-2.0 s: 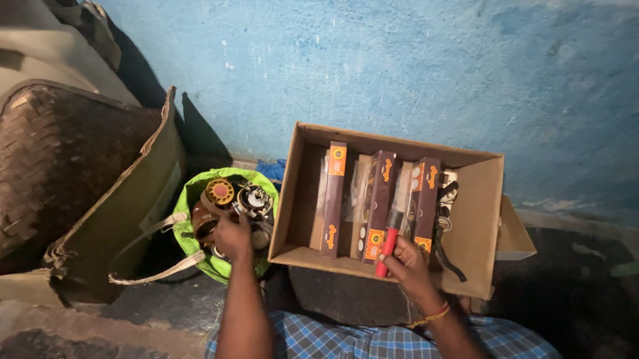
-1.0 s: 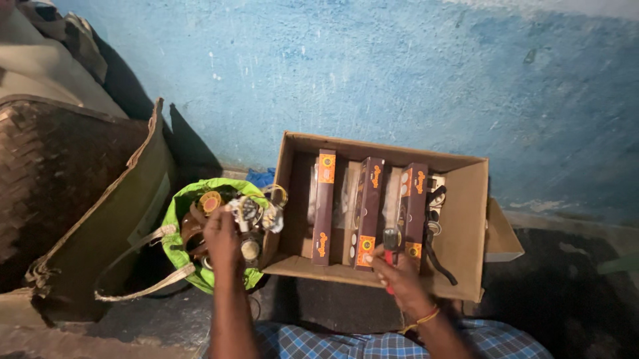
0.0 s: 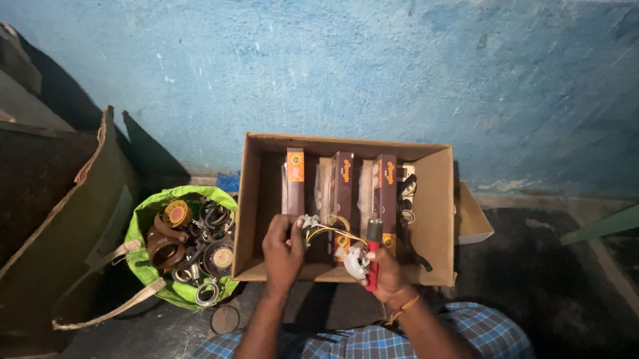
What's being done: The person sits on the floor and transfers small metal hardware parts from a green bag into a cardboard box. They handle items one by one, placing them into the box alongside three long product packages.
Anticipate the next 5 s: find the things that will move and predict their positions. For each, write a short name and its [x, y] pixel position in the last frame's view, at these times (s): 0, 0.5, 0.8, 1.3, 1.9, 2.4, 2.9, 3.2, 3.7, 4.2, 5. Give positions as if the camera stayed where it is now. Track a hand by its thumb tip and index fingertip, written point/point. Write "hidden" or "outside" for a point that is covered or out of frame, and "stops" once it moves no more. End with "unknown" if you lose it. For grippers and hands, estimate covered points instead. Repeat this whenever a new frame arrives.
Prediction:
red-handled tool with dark tip: [373, 253] [387, 229] [387, 232] [365, 242] [409, 220] [448, 214] [391, 229] [373, 242] [374, 235] [461, 201] [372, 223]
round white switch with yellow wires: [355, 261] [370, 231] [369, 227] [346, 241] [387, 219] [429, 228] [417, 232] [410, 234] stops
white switch with wires and plug: [309, 224] [306, 229] [308, 232] [320, 245] [312, 235] [308, 237] [337, 246] [347, 248] [354, 245] [407, 212] [407, 212]
left hand: [297, 222]/[297, 224] [295, 217]/[300, 229] [300, 221]/[300, 232] [312, 230]/[310, 236] [301, 224]/[302, 222] [298, 224]/[304, 228] [328, 233]/[334, 236] [337, 239]/[345, 237] [340, 240]/[346, 237] [331, 239]/[332, 235] [330, 240]/[332, 233]
right hand: [370, 252]/[355, 253] [372, 241]/[371, 236] [371, 238]/[372, 228] [357, 249]/[357, 244] [402, 228]/[403, 235] [437, 221]/[444, 221] [378, 240]/[383, 247] [365, 260]/[361, 255] [368, 253]/[370, 256] [446, 199]/[455, 192] [377, 235]/[371, 227]

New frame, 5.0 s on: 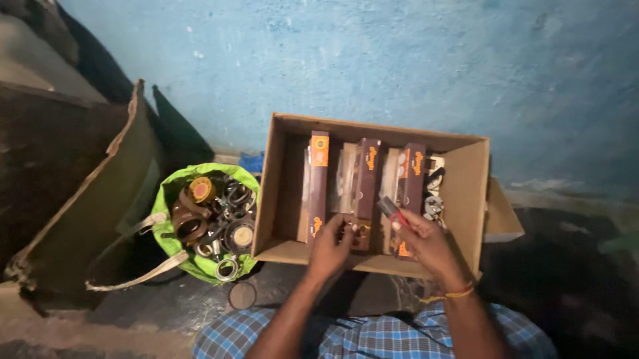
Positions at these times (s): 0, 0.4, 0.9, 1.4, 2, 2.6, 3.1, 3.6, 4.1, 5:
red-handled tool with dark tip: [395, 214] [451, 226] [463, 196] [444, 159] [434, 155] [431, 165] [428, 183] hidden hidden hidden
left hand: [351, 227]/[353, 221] [339, 220]/[342, 215] [349, 227]/[349, 221] [350, 231]/[348, 216] [351, 232]/[348, 215] [351, 231]/[348, 219] [350, 233]/[348, 221] [353, 229]/[348, 210] [348, 225]/[346, 221] [227, 233]/[218, 231]
right hand: [400, 226]/[393, 218] [457, 238]/[460, 228] [463, 202]/[472, 194] [443, 159]/[451, 157] [433, 163]/[436, 159] [430, 171]/[430, 158] [430, 184]/[427, 170] [442, 194]/[446, 179] [353, 229]/[348, 219] [322, 249]/[319, 244]

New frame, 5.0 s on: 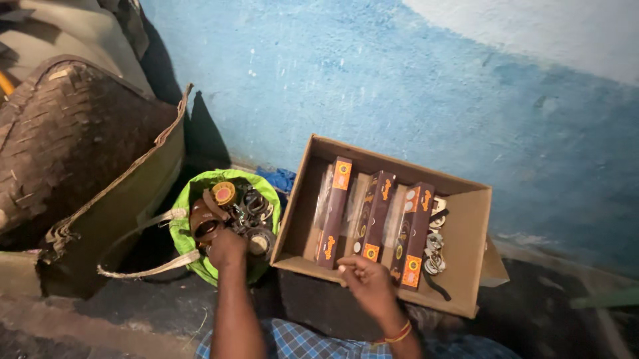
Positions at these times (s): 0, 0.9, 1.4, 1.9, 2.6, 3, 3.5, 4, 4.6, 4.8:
black disc with beige center: [258, 243] [362, 238] [388, 249] [396, 250] [469, 231] [458, 211] [445, 207] stops
left hand: [244, 242]/[234, 239] [341, 230]/[338, 232] [370, 246]/[366, 252] [381, 259]/[377, 258] [427, 304]/[433, 290] [424, 305]/[425, 291] [421, 304]/[422, 292] [401, 274]/[407, 267] [239, 227]/[228, 225] [236, 225]/[228, 214]
right hand: [341, 269]/[338, 264] [368, 262]/[372, 242] [401, 265]/[399, 253] [407, 264]/[406, 255] [471, 242]/[484, 238] [457, 213]/[467, 216] [465, 214]/[471, 212] [415, 259]/[418, 251] [366, 268]/[364, 262] [364, 271]/[361, 265]

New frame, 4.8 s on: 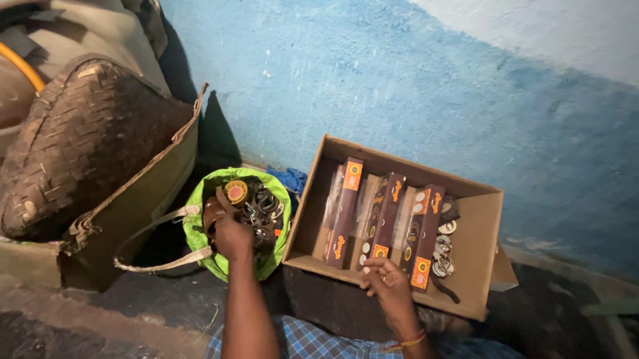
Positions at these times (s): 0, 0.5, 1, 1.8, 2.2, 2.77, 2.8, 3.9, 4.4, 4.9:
small dark part with red band: hidden [240, 215] [324, 229] [459, 250] hidden hidden hidden hidden hidden hidden
curved black piece: hidden hidden hidden hidden hidden hidden hidden [261, 195] [312, 213] [459, 259]
left hand: [242, 223]/[235, 212] [246, 208]/[233, 209] [314, 218]/[318, 208] [374, 253]/[375, 253] [373, 252]/[373, 250] [264, 203]/[262, 201] [258, 204]/[256, 202] [250, 196]/[244, 191] [299, 215]/[301, 205] [361, 244]/[366, 238]
right hand: [367, 271]/[364, 265] [367, 275]/[363, 270] [355, 279]/[353, 264] [470, 256]/[482, 250] [440, 264]/[446, 253] [340, 261]/[339, 251] [334, 258]/[334, 248] [273, 207]/[273, 181] [310, 225]/[315, 216] [475, 258]/[485, 254]

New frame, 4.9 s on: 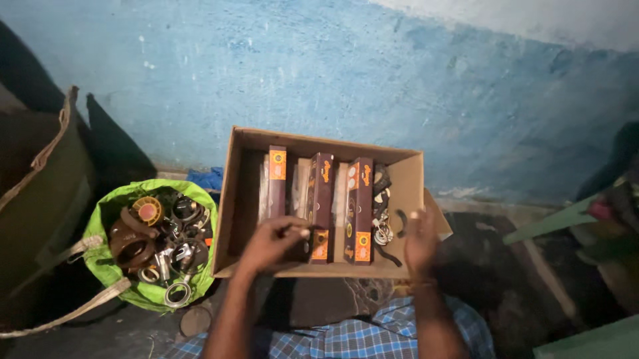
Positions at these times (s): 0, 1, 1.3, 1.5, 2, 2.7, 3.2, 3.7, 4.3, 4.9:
curved black piece: [401, 222] [382, 211] hidden hidden hidden hidden hidden hidden hidden hidden
coiled wire loop: hidden [186, 253] [189, 253] [192, 252] [220, 227] [324, 255] [347, 228] [353, 224] [354, 227] [345, 247]
left hand: [303, 235]/[307, 227] [182, 247]/[163, 249] [180, 250]/[166, 252] [176, 249]/[167, 252] [199, 221]/[199, 218] [314, 238]/[316, 230] [313, 233]/[308, 226] [304, 235]/[301, 228] stops
right hand: [414, 218]/[422, 211] [343, 246]/[344, 234] [339, 249]/[340, 239] [338, 249]/[338, 239] [334, 250]/[336, 242] [338, 251]/[332, 244] [358, 236]/[357, 232] [358, 236]/[361, 231] [357, 237]/[362, 237] [341, 243]/[348, 242]

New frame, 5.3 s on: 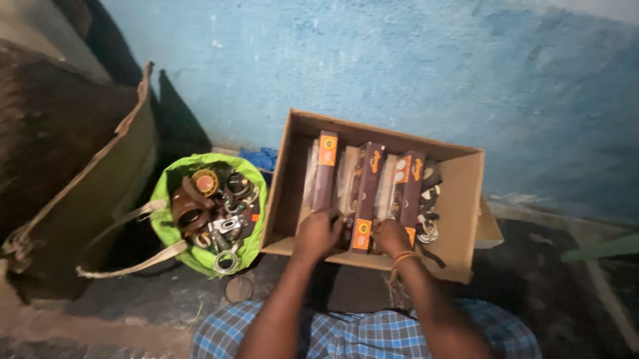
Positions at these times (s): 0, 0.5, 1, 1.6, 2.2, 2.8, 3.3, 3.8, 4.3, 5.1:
silver metal ring: [226, 262] [226, 262] [226, 262] [226, 262] [221, 257] [364, 225] [429, 203] stops
small brass ring: [202, 240] [202, 240] [202, 240] [202, 240] [202, 240] [202, 240] [202, 240] [201, 243] [259, 236] [357, 225]
left hand: [342, 220]/[339, 216] [342, 220]/[338, 217] [343, 219]/[340, 215] [219, 232]/[204, 232] [216, 243]/[203, 241] [360, 223]/[353, 220] [301, 194]/[299, 191] [198, 237]/[184, 240] [204, 233]/[179, 242] [350, 229]/[349, 220]
right hand: [371, 233]/[380, 234] [372, 232]/[379, 235] [374, 224]/[383, 226] [373, 218]/[375, 217] [366, 218]/[370, 215] [366, 220]/[361, 219] [444, 211]/[432, 208] [413, 205]/[417, 202] [404, 207]/[406, 203] [367, 224]/[362, 217]

